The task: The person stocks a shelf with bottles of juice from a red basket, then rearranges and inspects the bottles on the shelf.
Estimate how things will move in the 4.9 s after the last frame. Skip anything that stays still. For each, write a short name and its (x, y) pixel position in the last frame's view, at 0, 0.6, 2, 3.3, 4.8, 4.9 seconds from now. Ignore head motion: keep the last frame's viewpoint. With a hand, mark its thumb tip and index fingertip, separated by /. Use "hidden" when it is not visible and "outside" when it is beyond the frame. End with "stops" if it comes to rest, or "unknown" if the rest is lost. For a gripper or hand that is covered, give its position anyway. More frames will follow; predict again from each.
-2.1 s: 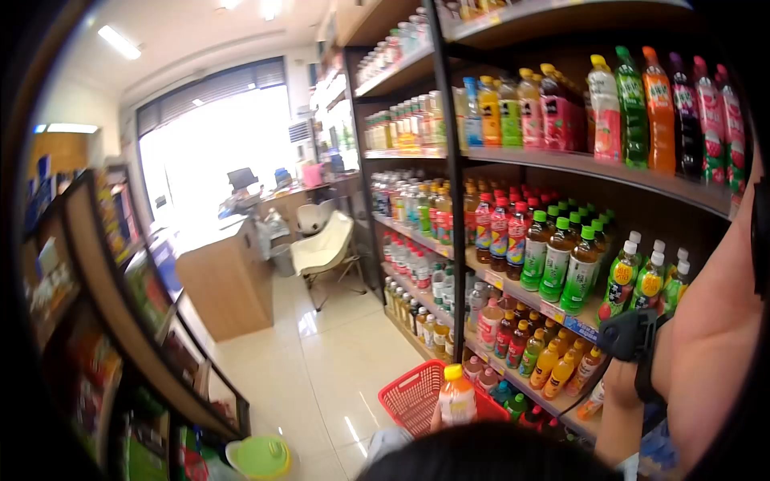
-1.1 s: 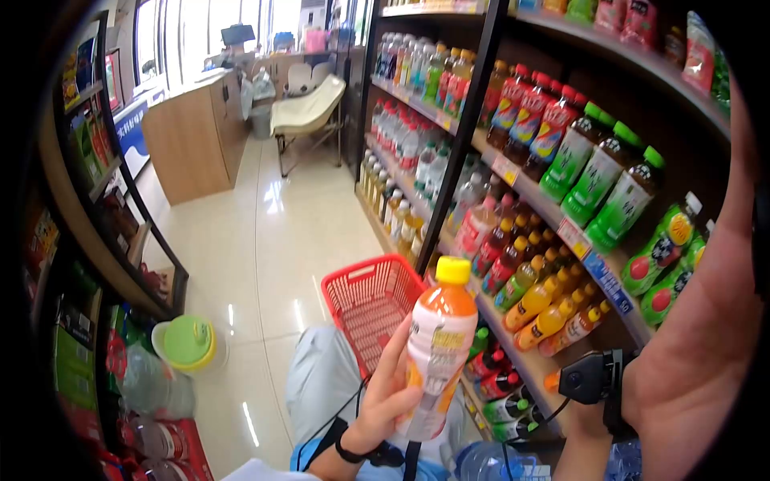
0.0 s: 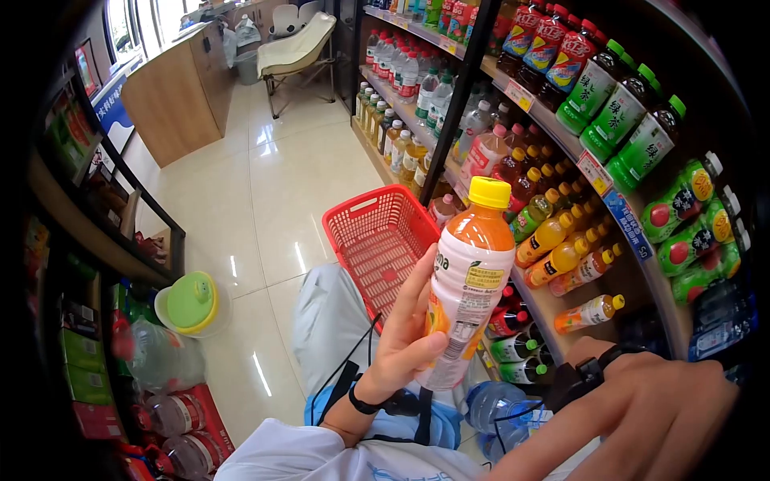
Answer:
left hand: (450, 341)/(434, 245) (449, 334)/(431, 244) (448, 342)/(426, 254) (441, 359)/(421, 263) (445, 352)/(423, 259) (448, 352)/(425, 259)
right hand: (586, 473)/(581, 459) (653, 429)/(634, 412) unknown

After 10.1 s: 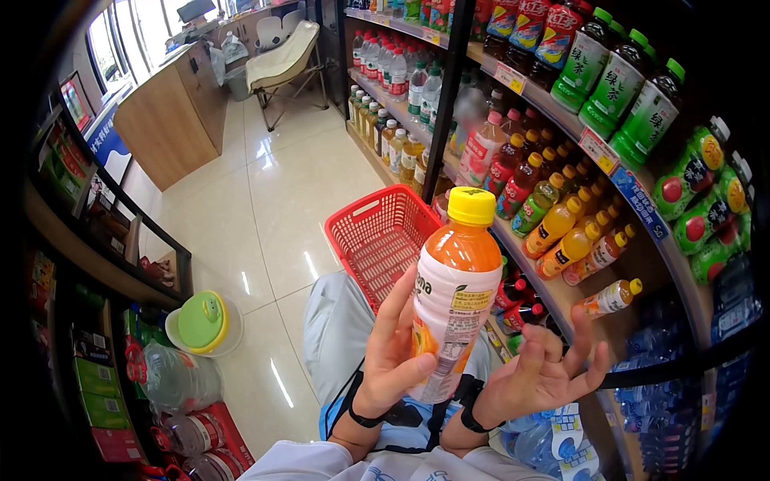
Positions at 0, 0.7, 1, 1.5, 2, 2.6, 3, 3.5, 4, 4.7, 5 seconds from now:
orange juice bottle with yellow cap and pale pink label: (452, 297) (460, 306) (467, 315) (520, 326) (557, 308) (560, 302) (539, 286) (529, 273) (526, 277) (540, 278) (537, 275)
left hand: (436, 359)/(399, 260) (439, 372)/(407, 261) (449, 380)/(413, 260) (521, 374)/(479, 278) (561, 350)/(521, 268) (568, 336)/(531, 270) (543, 319)/(505, 256) (532, 305)/(497, 246) (526, 307)/(487, 250) (543, 310)/(500, 247) (545, 308)/(505, 244)
right hand: (541, 336)/(603, 339) (563, 349)/(609, 360) (557, 367)/(587, 363) (587, 372)/(606, 358) (622, 361)/(623, 347) (605, 328)/(639, 328) (623, 365)/(602, 349) (595, 296)/(622, 297) (608, 339)/(580, 333) (566, 295)/(573, 287) (566, 294)/(577, 278)

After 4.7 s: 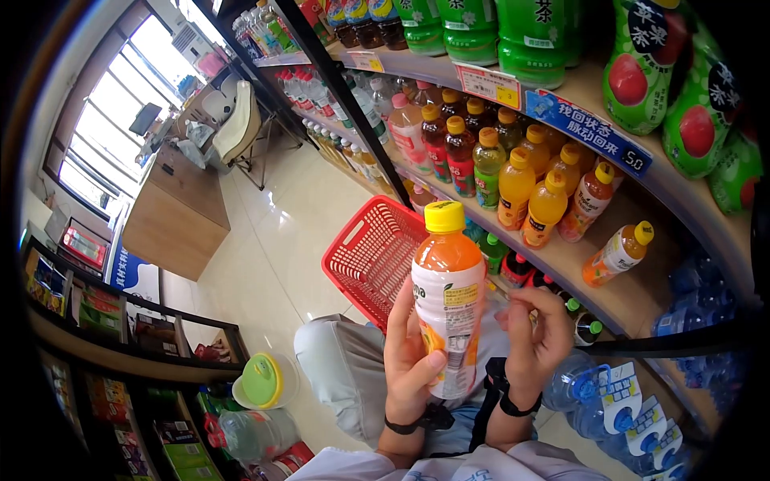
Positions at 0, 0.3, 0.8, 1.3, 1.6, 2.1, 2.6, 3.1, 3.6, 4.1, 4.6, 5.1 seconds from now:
orange juice bottle with yellow cap and pale pink label: (449, 302) (447, 301) (450, 302) (467, 298) (462, 301) (478, 301) (496, 309) (518, 318) (514, 276) (437, 239) (431, 225) (472, 227)
left hand: (439, 353)/(399, 276) (441, 350)/(399, 273) (446, 349)/(403, 273) (453, 343)/(418, 270) (448, 342)/(417, 271) (456, 340)/(431, 270) (468, 351)/(436, 262) (474, 354)/(453, 252) (476, 310)/(476, 219) (447, 264)/(448, 208) (447, 257)/(451, 208) (469, 255)/(479, 208)
right hand: (509, 303)/(516, 291) (505, 305)/(516, 280) (481, 316)/(505, 268) (468, 318)/(496, 264) (461, 317)/(492, 264) (471, 316)/(507, 265) (482, 329)/(529, 271) (490, 333)/(542, 275) (494, 293)/(534, 245) (456, 263)/(476, 225) (455, 255)/(477, 219) (477, 251)/(500, 215)

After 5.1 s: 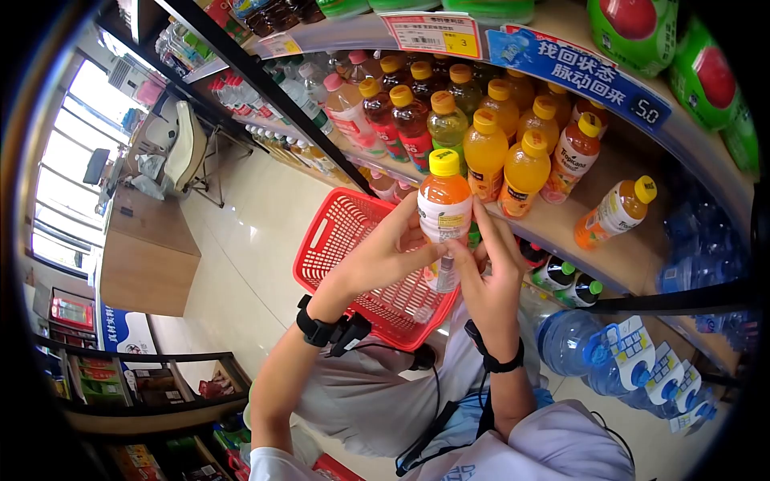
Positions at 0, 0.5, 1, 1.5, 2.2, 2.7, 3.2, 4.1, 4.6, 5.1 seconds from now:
orange juice bottle with yellow cap and pale pink label: (444, 221) (431, 228) (415, 257) (419, 280) (427, 282) stops
Tropicana orange juice bottle with yellow cap and white label: (614, 213) (614, 213) (614, 213) (614, 213) (614, 213) (610, 212) (601, 230) (553, 329) (550, 333) (521, 459)
left hand: (446, 246)/(447, 186) (428, 246)/(433, 201) (406, 275)/(417, 242) (420, 291)/(422, 273) (518, 257)/(530, 224) (616, 246)/(613, 187) (604, 239)/(606, 213) (531, 335)/(581, 306) (534, 333)/(577, 310) (514, 474)/(558, 446)
right hand: (455, 240)/(476, 193) (438, 238)/(458, 199) (411, 269)/(420, 244) (428, 280)/(425, 266) (485, 271)/(486, 264) (618, 244)/(634, 216) (589, 273)/(617, 232) (578, 281)/(584, 266) (570, 270)/(583, 263) (518, 241)/(511, 225)

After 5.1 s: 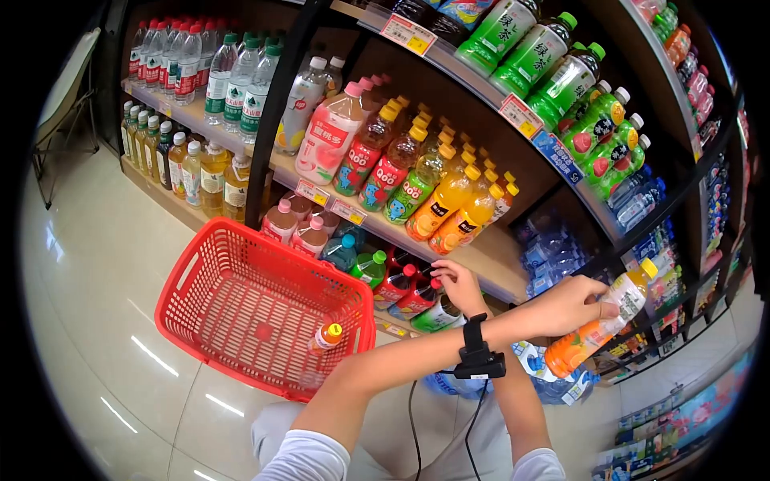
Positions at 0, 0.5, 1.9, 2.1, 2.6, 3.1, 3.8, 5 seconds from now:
Tropicana orange juice bottle with yellow cap and white label: (602, 317) (605, 330) (541, 316) (526, 270) (502, 226) (550, 206) (490, 233) (476, 227)
left hand: (613, 309)/(603, 305) (619, 326)/(607, 318) (553, 309)/(542, 293) (545, 255)/(536, 253) (518, 194)/(539, 207) (580, 196)/(567, 181) (507, 236)/(505, 216) (490, 255)/(474, 253)
right hand: (442, 274)/(434, 262) (429, 276)/(429, 263) (397, 246)/(389, 255) (387, 247)/(380, 253) (476, 229)/(463, 230) (591, 224)/(581, 200) (503, 241)/(508, 224) (490, 234)/(497, 222)

